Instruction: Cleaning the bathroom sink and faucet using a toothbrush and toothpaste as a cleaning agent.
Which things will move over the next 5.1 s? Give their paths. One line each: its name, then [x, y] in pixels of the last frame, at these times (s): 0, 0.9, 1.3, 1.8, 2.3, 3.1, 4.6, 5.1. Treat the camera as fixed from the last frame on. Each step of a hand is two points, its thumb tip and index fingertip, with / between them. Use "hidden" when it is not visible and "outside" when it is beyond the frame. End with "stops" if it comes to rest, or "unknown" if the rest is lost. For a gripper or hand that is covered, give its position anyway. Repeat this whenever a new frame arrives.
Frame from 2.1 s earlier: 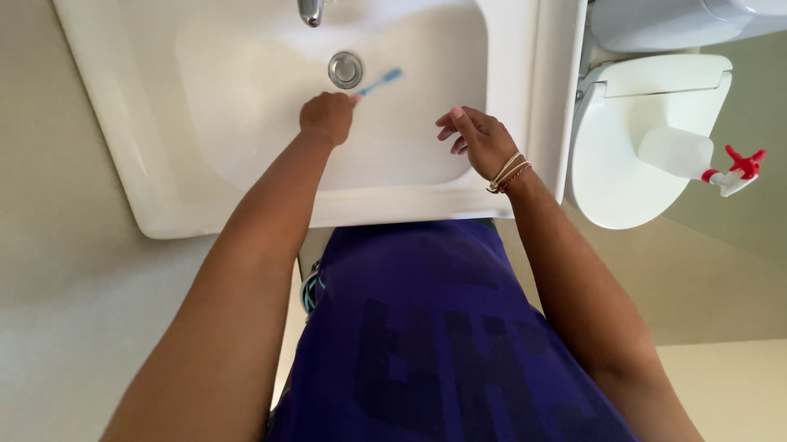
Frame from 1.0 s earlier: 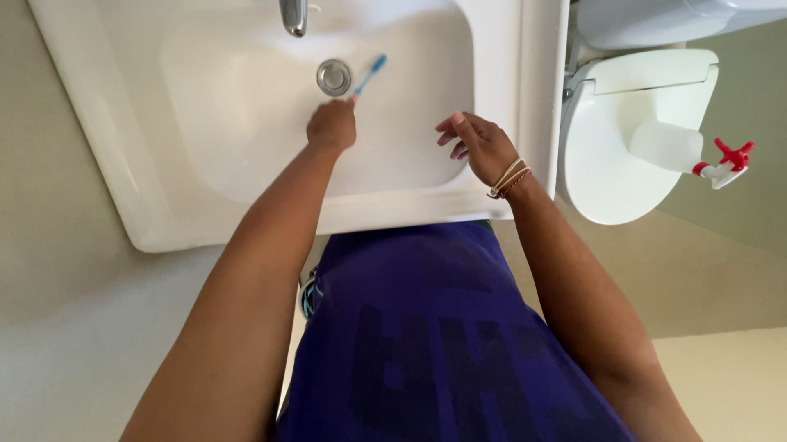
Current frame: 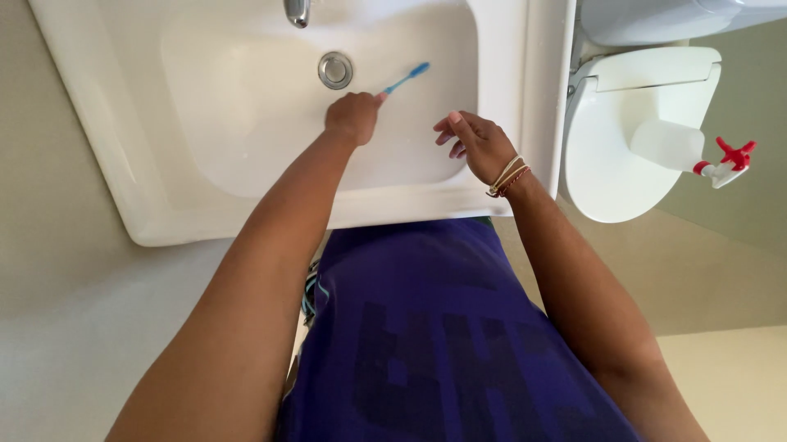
light blue toothbrush: [391, 88] [342, 105] [337, 113] [346, 122] [326, 117] [373, 145] [375, 86] [384, 119]
left hand: [379, 92]/[365, 115] [341, 118]/[321, 134] [335, 125]/[315, 142] [329, 123]/[314, 137] [325, 134]/[306, 149] [355, 139]/[333, 150] [368, 97]/[358, 113] [377, 127]/[358, 138]

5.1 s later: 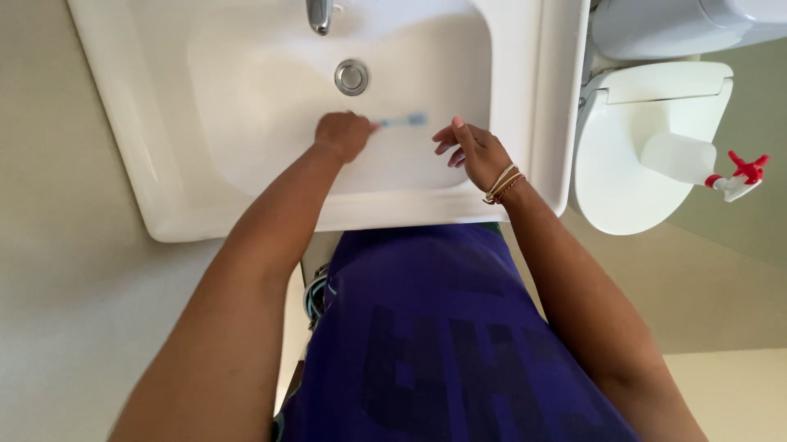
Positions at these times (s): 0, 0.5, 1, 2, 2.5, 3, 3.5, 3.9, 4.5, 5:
light blue toothbrush: [386, 123] [406, 115] [411, 102] outside outside [458, 6] outside outside [464, 5] [447, 19]
left hand: [379, 131]/[360, 140] [390, 120]/[380, 129] [410, 113]/[424, 142] [349, 146]/[352, 142] [365, 149]/[367, 145] [368, 150]/[371, 147] [372, 152]/[372, 149] [377, 158]/[374, 156] [380, 161]/[375, 162] [380, 161]/[376, 153]
right hand: [456, 114]/[437, 145] [451, 119]/[435, 148] [413, 150]/[416, 154] [453, 10]/[447, 34] [475, 11]/[473, 40] [487, 21]/[479, 47] [432, 18]/[422, 40] [401, 17]/[394, 29] [436, 37]/[428, 50] [456, 79]/[461, 56]

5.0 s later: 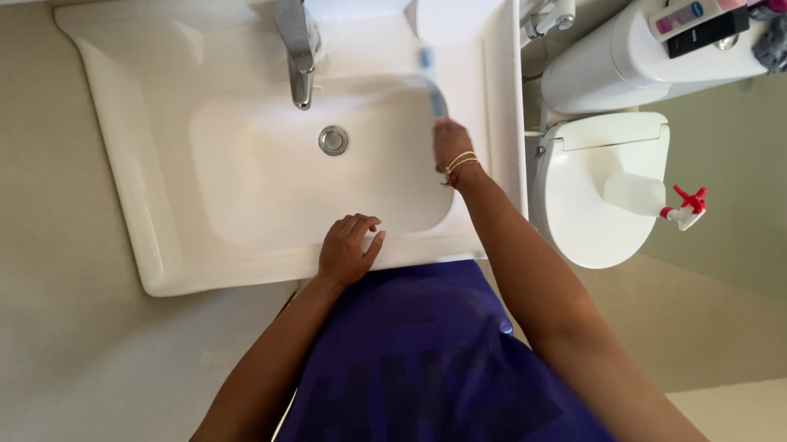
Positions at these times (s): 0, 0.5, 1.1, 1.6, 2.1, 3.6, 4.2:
light blue toothbrush: [437, 102] [445, 103] [446, 128] [447, 108] [462, 92] [472, 118] [471, 172]
right hand: [446, 150]/[450, 132] [456, 125]/[453, 136] [457, 125]/[463, 141] [464, 100]/[472, 101] [487, 105]/[498, 111] [497, 139]/[511, 145] [495, 161]/[507, 165]

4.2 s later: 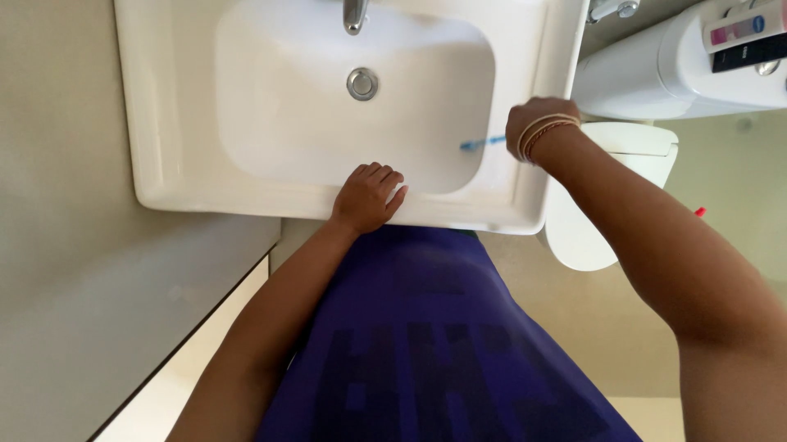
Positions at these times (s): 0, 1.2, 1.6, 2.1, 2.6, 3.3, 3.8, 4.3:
light blue toothbrush: [498, 139] [484, 85] [473, 146] [492, 122] [492, 139] [468, 123] [481, 124] [497, 100]
right hand: [526, 131]/[536, 138] [504, 106]/[511, 110] [499, 129]/[509, 138] [516, 119]/[521, 123] [513, 135]/[527, 143] [492, 130]/[501, 134] [510, 115]/[518, 123] [513, 101]/[531, 115]

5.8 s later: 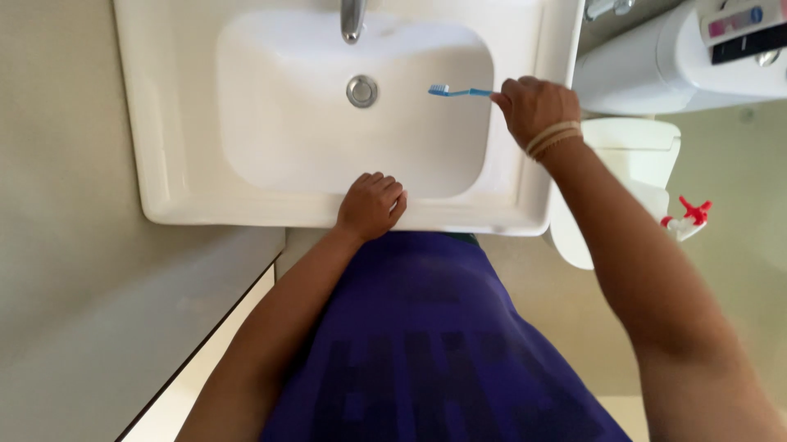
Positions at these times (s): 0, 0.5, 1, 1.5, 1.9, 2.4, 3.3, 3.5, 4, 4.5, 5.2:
light blue toothbrush: [484, 92] [504, 76] [513, 59] [519, 55] [512, 67] [508, 70] [501, 69] stops
white toothpaste dispenser with blue top: hidden hidden outside outside outside [400, 41] [396, 49] [401, 48] [402, 44] [401, 42] [397, 39]
left hand: [404, 192]/[395, 196] [394, 161]/[381, 167] outside outside outside [410, 60]/[401, 20] [391, 60]/[385, 35] [399, 64]/[386, 36] [399, 59]/[387, 32] [398, 55]/[387, 26] [390, 52]/[382, 23]
right hand: [500, 99]/[521, 112] [519, 97]/[532, 93] [531, 79]/[537, 81] [534, 78]/[538, 83] [530, 89]/[533, 92] [527, 87]/[529, 86] [518, 87]/[520, 81] stops

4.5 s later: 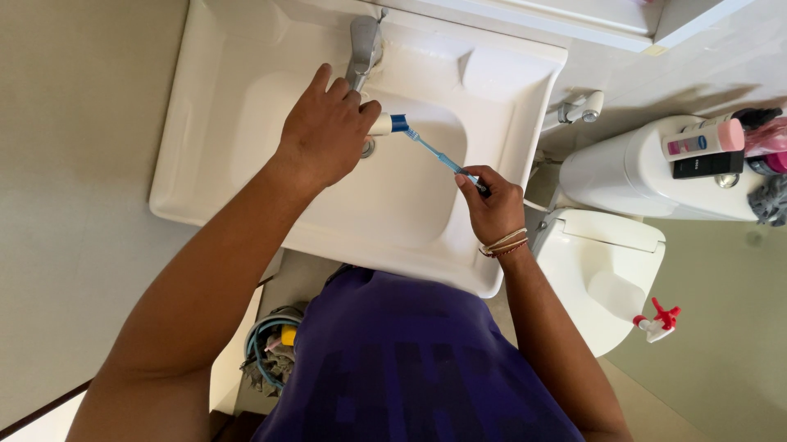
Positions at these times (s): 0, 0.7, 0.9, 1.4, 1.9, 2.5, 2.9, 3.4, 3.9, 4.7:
light blue toothbrush: [448, 161] [447, 161] [446, 160] [446, 159] [446, 159] [447, 160] [449, 160] [450, 160] [451, 158] [479, 150]
white toothpaste dispenser with blue top: [364, 126] [361, 124] [361, 122] [360, 122] [364, 122] [367, 124] [369, 125] [371, 124] [354, 117] [347, 133]
left hand: [360, 135]/[355, 113] [355, 133]/[351, 110] [347, 127]/[349, 110] [357, 132]/[351, 109] [361, 132]/[355, 109] [354, 131]/[355, 109] [365, 135]/[358, 113] [370, 135]/[363, 111] [353, 131]/[346, 104] [359, 145]/[343, 132]
right hand: [458, 177]/[463, 175] [458, 177]/[462, 173] [457, 176]/[463, 174] [457, 176]/[461, 172] [457, 176]/[461, 172] [457, 175]/[461, 172] [458, 176]/[462, 172] [460, 176]/[464, 173] [464, 177]/[468, 176] [486, 175]/[481, 177]

